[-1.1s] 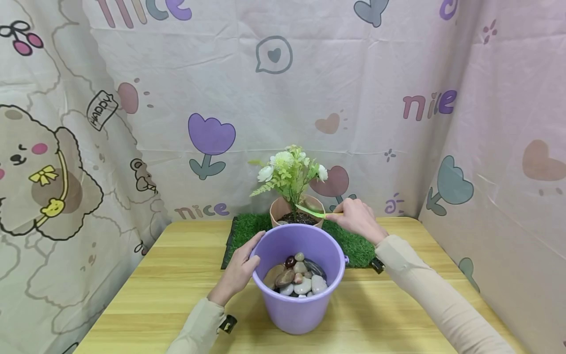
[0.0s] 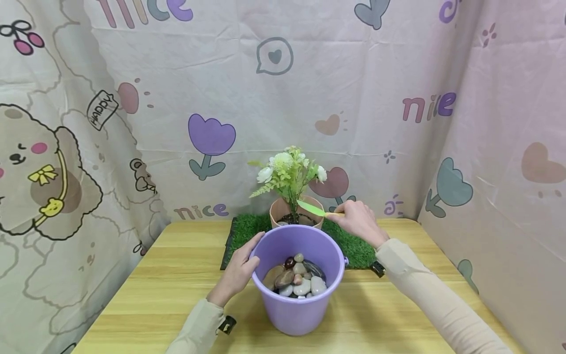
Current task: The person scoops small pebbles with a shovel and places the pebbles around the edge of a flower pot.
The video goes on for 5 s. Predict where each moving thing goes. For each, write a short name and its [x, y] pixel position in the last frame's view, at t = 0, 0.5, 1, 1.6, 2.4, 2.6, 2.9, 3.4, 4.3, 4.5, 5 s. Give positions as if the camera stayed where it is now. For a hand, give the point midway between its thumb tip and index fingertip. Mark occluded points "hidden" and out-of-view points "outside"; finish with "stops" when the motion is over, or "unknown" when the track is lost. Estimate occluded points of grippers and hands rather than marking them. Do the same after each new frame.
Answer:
green shovel with orange handle: [320, 212] [316, 214] [308, 218] [311, 217] [315, 209] [317, 209] [317, 208] [314, 216] [311, 242] [312, 245] [315, 265]
flat beige pebble: [313, 204] [312, 207] hidden hidden hidden hidden hidden hidden [306, 220] stops
right hand: [326, 222] [321, 219] [311, 212] [311, 209] [321, 209] [322, 211] [324, 214] [324, 223] [322, 243] [320, 248] [322, 263]

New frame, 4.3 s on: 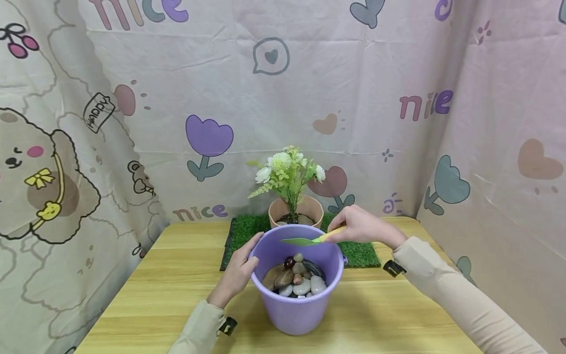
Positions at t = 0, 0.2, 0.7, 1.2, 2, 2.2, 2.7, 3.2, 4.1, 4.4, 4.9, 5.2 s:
green shovel with orange handle: [310, 242] [312, 244] [314, 265] [316, 266] [312, 259] [310, 255] [304, 252] [301, 251] [302, 249] [304, 247] [312, 233] [314, 219]
dark gray oblong pebble: [311, 268] [311, 268] hidden hidden [306, 253] [299, 248] [287, 247] [278, 244] [279, 242] [281, 239] [291, 229] [294, 216]
right hand: [321, 243] [319, 247] [321, 262] [319, 260] [320, 262] [320, 262] [316, 257] [313, 256] [314, 254] [317, 252] [324, 237] [325, 224]

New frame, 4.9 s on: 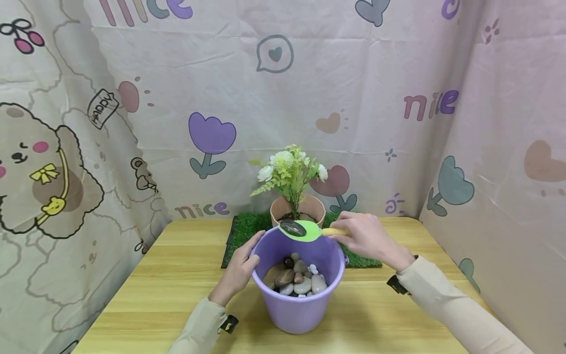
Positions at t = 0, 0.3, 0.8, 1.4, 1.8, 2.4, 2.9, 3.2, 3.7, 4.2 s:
green shovel with orange handle: [314, 232] [315, 218] [310, 215] [300, 220] [304, 218] [308, 217] [309, 220] [311, 223] [312, 236] [311, 252]
dark gray oblong pebble: [293, 228] [296, 215] [295, 213] hidden hidden hidden [284, 216] stops
right hand: [326, 237] [327, 223] [318, 221] [305, 222] [309, 222] [313, 223] [318, 226] [320, 232] [323, 242] [322, 255]

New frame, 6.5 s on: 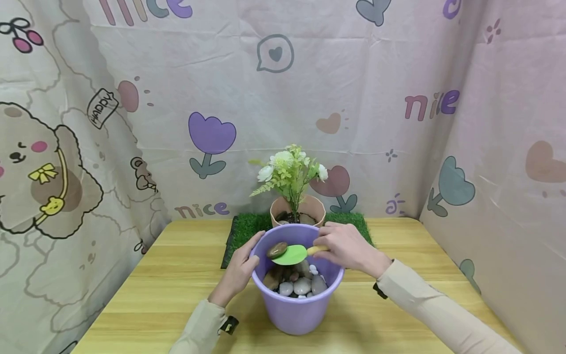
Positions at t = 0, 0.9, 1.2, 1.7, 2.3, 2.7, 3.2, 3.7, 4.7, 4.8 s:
green shovel with orange handle: [300, 254] [302, 246] [302, 246] [303, 245] [307, 236] [311, 229] [313, 216] [313, 215] [310, 218] [309, 218]
glossy brown oval pebble: [278, 251] [276, 242] [284, 244] [285, 243] [287, 233] [291, 224] [297, 212] [299, 212] [295, 219] [294, 219]
right hand: [310, 256] [311, 249] [312, 250] [314, 248] [317, 241] [320, 232] [322, 221] [320, 217] [316, 220] [316, 221]

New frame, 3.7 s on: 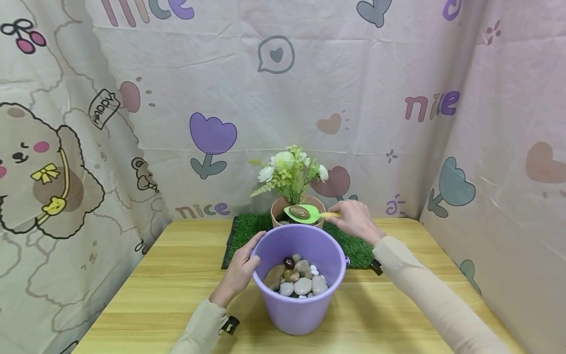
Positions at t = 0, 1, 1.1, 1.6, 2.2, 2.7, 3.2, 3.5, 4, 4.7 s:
green shovel with orange handle: [314, 215] [311, 218] [310, 219] [308, 219] [308, 214] [309, 216] [312, 214] [312, 221] [310, 239] [306, 247]
right hand: [321, 218] [317, 221] [316, 221] [315, 222] [316, 215] [320, 218] [323, 221] [323, 227] [321, 244] [318, 252]

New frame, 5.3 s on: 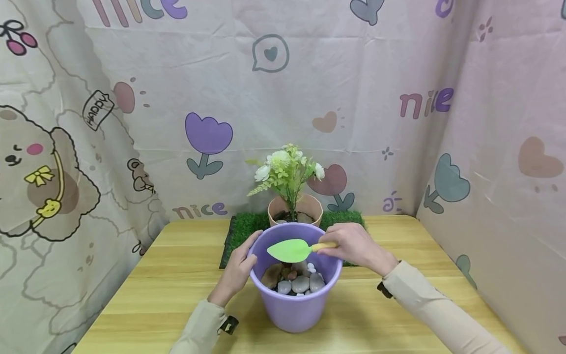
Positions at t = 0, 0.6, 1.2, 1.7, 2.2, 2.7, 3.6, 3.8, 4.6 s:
green shovel with orange handle: [302, 250] [304, 262] [300, 269] [293, 267] [293, 258] [296, 250] [302, 244] [303, 244] [310, 236]
large flat tan pebble: [272, 275] [272, 275] [272, 275] [270, 272] [269, 260] [270, 249] [276, 240] [277, 239] [282, 230]
right hand: [313, 253] [314, 262] [310, 267] [298, 267] [301, 259] [304, 252] [311, 248] [312, 248] [320, 241]

